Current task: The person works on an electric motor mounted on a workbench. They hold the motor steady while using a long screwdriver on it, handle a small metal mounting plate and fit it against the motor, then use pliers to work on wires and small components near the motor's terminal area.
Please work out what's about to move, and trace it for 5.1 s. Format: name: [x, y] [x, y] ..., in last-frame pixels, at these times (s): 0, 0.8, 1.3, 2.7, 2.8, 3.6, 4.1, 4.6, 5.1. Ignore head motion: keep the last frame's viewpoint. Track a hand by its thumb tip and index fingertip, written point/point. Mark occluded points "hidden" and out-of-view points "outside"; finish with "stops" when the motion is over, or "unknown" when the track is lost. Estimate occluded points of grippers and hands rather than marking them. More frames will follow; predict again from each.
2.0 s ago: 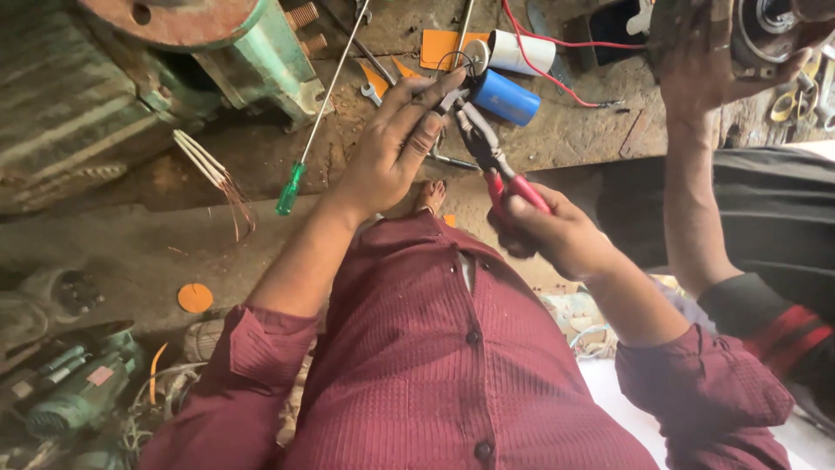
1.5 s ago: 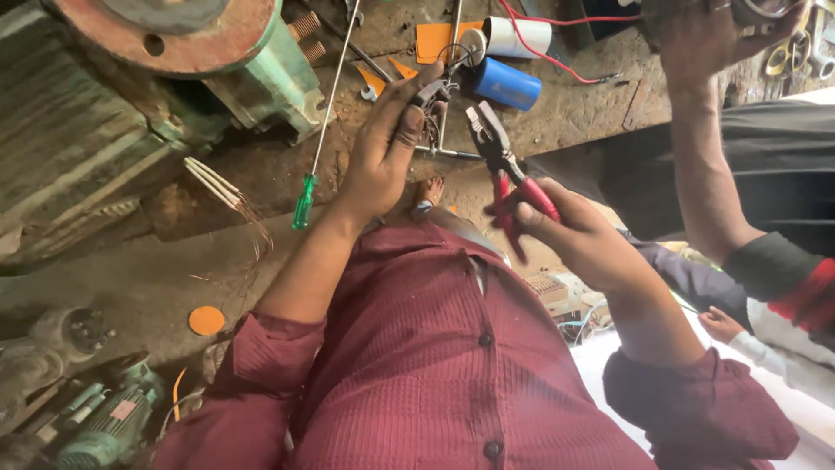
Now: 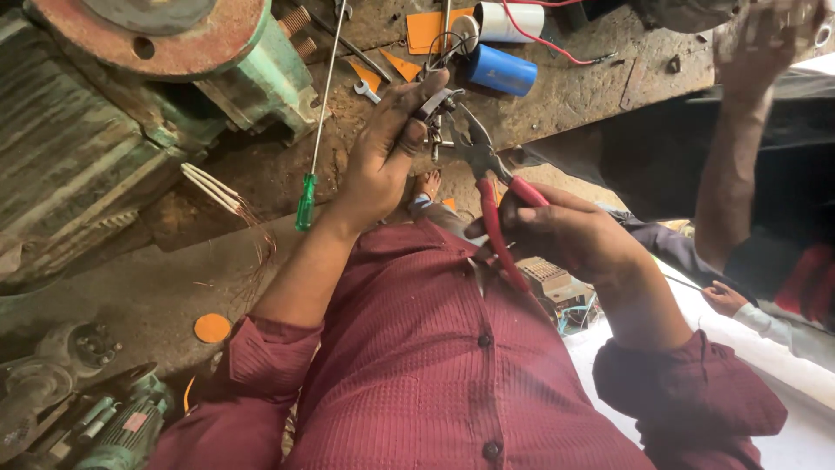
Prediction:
red-handled pliers: [491, 172] [559, 112] [544, 85] stops
small dark terminal block with wires: [434, 106] [427, 124] [436, 133] [427, 130] [423, 130] [432, 129] [424, 132] stops
left hand: [429, 124]/[441, 77] [432, 146]/[430, 93] [436, 160]/[440, 105] [425, 152]/[432, 101] [423, 152]/[430, 101] [425, 155]/[434, 106] [428, 156]/[430, 108] [427, 160]/[427, 111] [425, 162]/[430, 114]
right hand: [527, 211]/[499, 201] [539, 134]/[565, 116] [459, 119]/[455, 130] [443, 121]/[440, 115] [439, 132]/[445, 120] [461, 118]/[453, 113] [456, 140]/[466, 115] [443, 142]/[452, 126] [444, 134]/[451, 125]

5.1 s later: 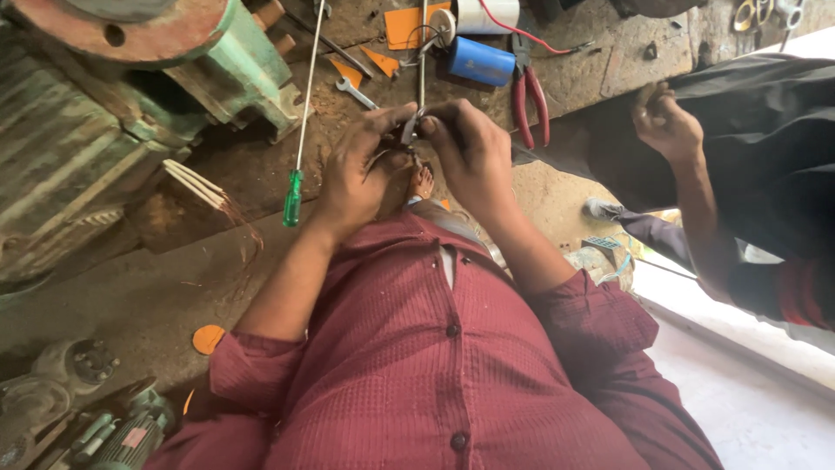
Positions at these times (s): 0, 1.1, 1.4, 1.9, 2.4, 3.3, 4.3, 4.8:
red-handled pliers: [524, 76] [524, 76] [524, 76] [524, 76] [525, 75] [449, 161] [430, 163] [439, 157]
small dark terminal block with wires: [410, 131] [394, 126] [403, 127] [403, 129] [385, 105] [402, 83] [392, 83] [390, 83]
left hand: [407, 156]/[410, 107] [391, 148]/[389, 98] [399, 141]/[402, 95] [390, 115]/[409, 94] [390, 96]/[386, 33] [397, 90]/[413, 56] [380, 75]/[399, 41] [379, 82]/[398, 45]
right hand: [426, 128]/[432, 118] [410, 155]/[410, 137] [420, 134]/[432, 121] [417, 136]/[421, 123] [509, 108]/[530, 90] [492, 215]/[472, 192] [483, 196]/[451, 201] [466, 197]/[455, 204]

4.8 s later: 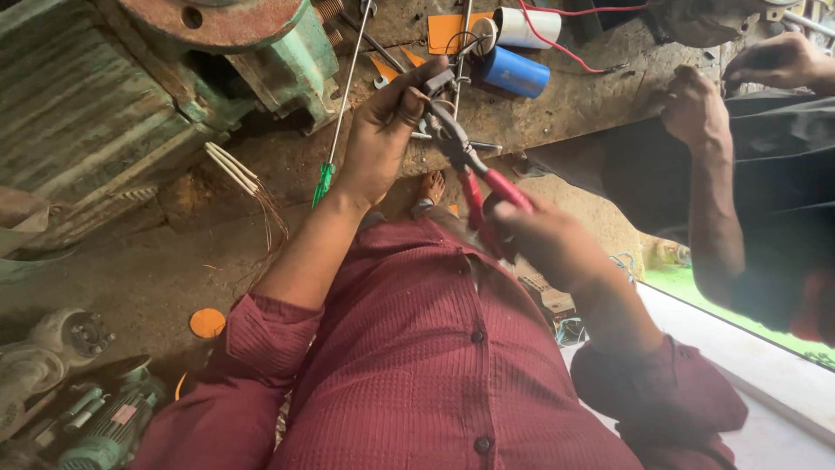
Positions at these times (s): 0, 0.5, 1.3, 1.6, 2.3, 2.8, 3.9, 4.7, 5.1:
red-handled pliers: [471, 166] [477, 181] [470, 172] [480, 159] [467, 170] [471, 167] [473, 162] [594, 104] [586, 97]
small dark terminal block with wires: [434, 90] [420, 86] [437, 95] [432, 98] [432, 96] [437, 101] [435, 90] [421, 94] [450, 101]
left hand: [426, 89]/[445, 54] [402, 72]/[423, 36] [427, 97]/[447, 53] [426, 89]/[441, 59] [418, 95]/[436, 63] [429, 101]/[449, 68] [421, 90]/[441, 58] [408, 86]/[415, 63] [446, 103]/[447, 77]
right hand: [492, 207]/[479, 213] [502, 230]/[485, 206] [494, 211]/[475, 185] [496, 200]/[502, 158] [512, 207]/[489, 220] [497, 207]/[479, 209] [512, 198]/[491, 200] [582, 129]/[604, 115] [549, 111]/[545, 105]

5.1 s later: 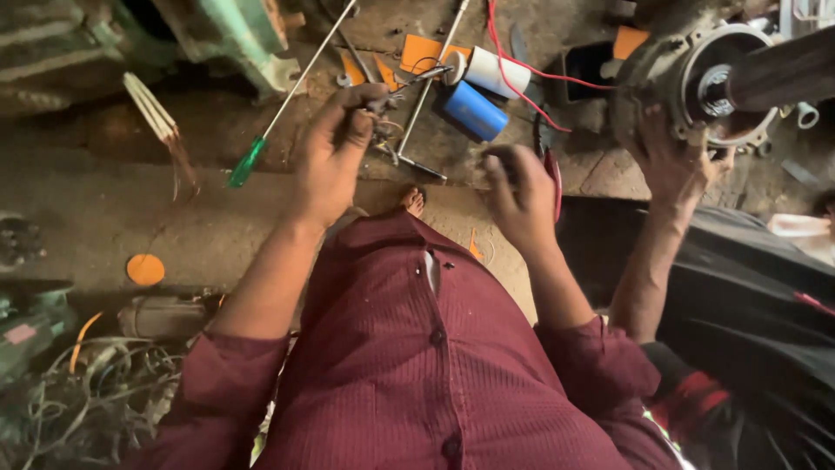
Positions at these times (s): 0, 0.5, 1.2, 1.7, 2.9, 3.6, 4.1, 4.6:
small dark terminal block with wires: [376, 117] [391, 132] [376, 119] [378, 108] [372, 107] [376, 118] [378, 119] [371, 121]
left hand: [368, 118]/[380, 94] [381, 129]/[384, 111] [368, 109]/[368, 98] [372, 98]/[382, 82] [367, 95]/[381, 79] [370, 108]/[383, 93] [370, 112]/[382, 97] [363, 107]/[376, 92]
right hand: [488, 162]/[487, 155] [408, 162]/[411, 139] [383, 149]/[396, 117] [383, 128]/[393, 127] [381, 131]/[394, 133] [381, 138]/[391, 138] [383, 139]/[390, 147] [383, 151]/[391, 135]

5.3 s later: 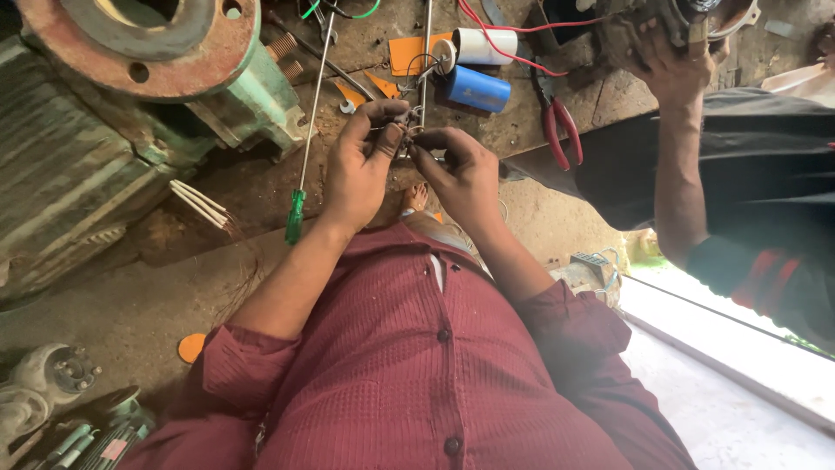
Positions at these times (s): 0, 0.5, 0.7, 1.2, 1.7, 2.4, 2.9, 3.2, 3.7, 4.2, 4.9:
small dark terminal block with wires: [404, 131] [411, 142] [412, 142] [399, 146] [392, 143] [384, 131] [378, 114] [375, 111] [371, 109] [370, 113] [379, 115]
left hand: [398, 128]/[402, 107] [409, 139]/[409, 120] [407, 142]/[407, 123] [397, 147]/[397, 123] [385, 138]/[385, 118] [368, 122]/[377, 100] [374, 120]/[363, 88] [370, 114]/[358, 88] [372, 119]/[360, 97] [360, 121]/[358, 81] [388, 128]/[376, 82]
right hand: [417, 151]/[420, 137] [413, 168]/[426, 145] [416, 166]/[426, 149] [409, 163]/[411, 150] [410, 161]/[410, 147] [453, 135]/[447, 118] [391, 142]/[402, 123] [395, 128]/[399, 118] [394, 129]/[392, 127] [395, 138]/[396, 123] [400, 140]/[405, 137]

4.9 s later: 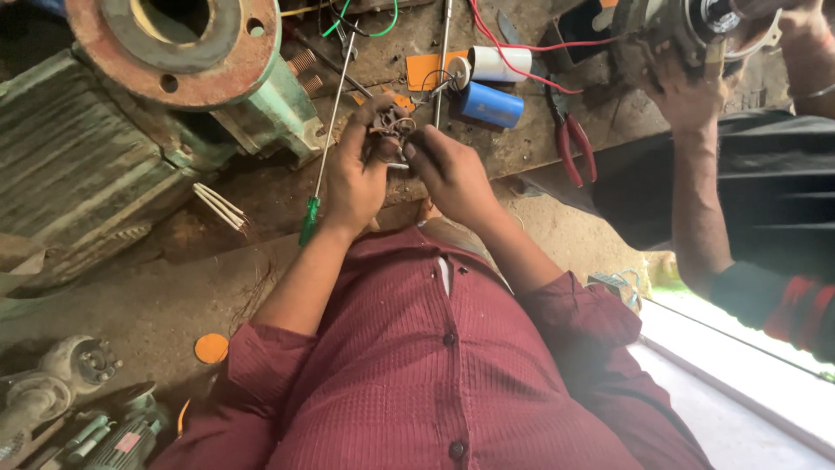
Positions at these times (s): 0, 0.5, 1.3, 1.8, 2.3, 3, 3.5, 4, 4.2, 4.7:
small dark terminal block with wires: [391, 128] [402, 116] [425, 121] [448, 138] [432, 139] [432, 140] [415, 150] [413, 154] [415, 160] [415, 161]
left hand: [399, 141]/[389, 97] [406, 122]/[396, 84] [425, 132]/[426, 95] [448, 145]/[438, 111] [424, 144]/[412, 106] [406, 138]/[424, 98] [405, 162]/[405, 117] [404, 160]/[411, 125] [410, 163]/[422, 134] [408, 154]/[418, 137]
right hand: [411, 152]/[417, 150] [438, 131]/[440, 120] [455, 130]/[460, 123] [474, 147]/[479, 144] [567, 139]/[580, 116] [463, 165]/[472, 128] [436, 166]/[437, 149] [425, 186]/[425, 170] [431, 174]/[429, 151] [428, 165]/[435, 162]

